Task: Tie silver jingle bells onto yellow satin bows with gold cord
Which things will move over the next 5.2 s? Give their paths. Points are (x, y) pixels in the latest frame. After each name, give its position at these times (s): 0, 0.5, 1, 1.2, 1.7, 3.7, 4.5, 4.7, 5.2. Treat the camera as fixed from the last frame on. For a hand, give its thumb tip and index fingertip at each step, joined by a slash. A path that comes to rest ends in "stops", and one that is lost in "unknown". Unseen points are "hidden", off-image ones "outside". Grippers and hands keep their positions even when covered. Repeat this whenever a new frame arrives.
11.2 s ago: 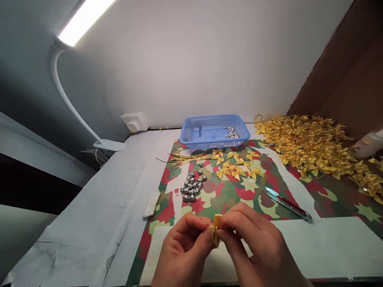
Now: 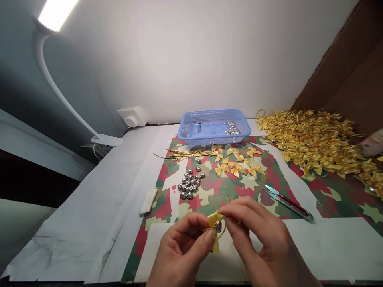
yellow satin bow with bell and gold loop: (215, 226) (214, 227) (215, 226) (216, 227) (217, 234) (223, 229) (224, 226) stops
needle with pale gold thread: (229, 201) hidden hidden hidden (228, 226) (280, 243) (232, 231) stops
right hand: (233, 224)/(218, 218) (235, 221)/(225, 230) (223, 227)/(217, 231) (230, 234)/(219, 233) (233, 228)/(224, 225) (291, 246)/(273, 246) (244, 236)/(233, 235) (244, 236)/(234, 237) (239, 235)/(233, 244)

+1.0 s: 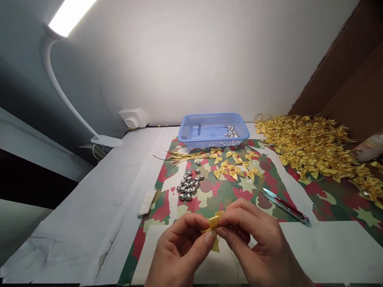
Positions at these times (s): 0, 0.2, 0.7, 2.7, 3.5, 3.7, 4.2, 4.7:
yellow satin bow with bell and gold loop: (214, 227) (215, 228) (216, 236) (222, 230) (223, 227) (224, 228) (225, 229) (228, 234)
needle with pale gold thread: hidden hidden (227, 227) (278, 244) (230, 232) (230, 233) (230, 235) (232, 236)
left hand: (217, 230)/(208, 229) (220, 232)/(216, 231) (219, 241)/(221, 244) (222, 229)/(220, 230) (224, 222)/(221, 223) (224, 222)/(221, 224) (225, 228)/(220, 227) (228, 227)/(225, 232)
right hand: (222, 228)/(216, 232) (228, 235)/(218, 234) (232, 230)/(223, 226) (288, 248)/(271, 247) (242, 238)/(232, 237) (242, 238)/(233, 238) (238, 237)/(232, 245) (238, 238)/(234, 249)

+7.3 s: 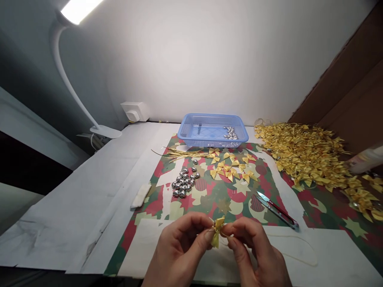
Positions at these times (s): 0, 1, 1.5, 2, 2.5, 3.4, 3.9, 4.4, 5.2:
yellow satin bow with bell and gold loop: (217, 229) (218, 223) (176, 199) (211, 238) (215, 233) (210, 232) (213, 229) (213, 227) (206, 221)
needle with pale gold thread: hidden hidden hidden (275, 215) (225, 216) (220, 249) (220, 239) (221, 230) (228, 233)
left hand: (221, 228)/(217, 231) (215, 226)/(214, 231) (172, 204)/(171, 207) (210, 228)/(201, 234) (209, 235)/(212, 220) (218, 235)/(216, 239) (214, 229)/(211, 231) (213, 225)/(210, 229) (202, 219)/(201, 229)
right hand: (235, 233)/(230, 228) (227, 230)/(214, 234) unknown

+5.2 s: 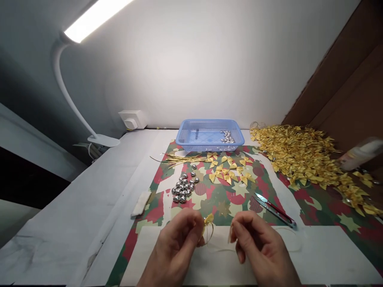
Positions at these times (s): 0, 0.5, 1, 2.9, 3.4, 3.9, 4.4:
yellow satin bow with bell and gold loop: (208, 224) (215, 239) (226, 261) hidden (207, 230) (209, 233) (206, 224)
needle with pale gold thread: (229, 235) (235, 240) (242, 245) (237, 258) (256, 219) (206, 242) hidden

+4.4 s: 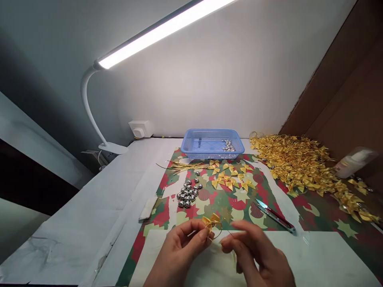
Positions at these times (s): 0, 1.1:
yellow satin bow with bell and gold loop: (211, 224) (209, 232)

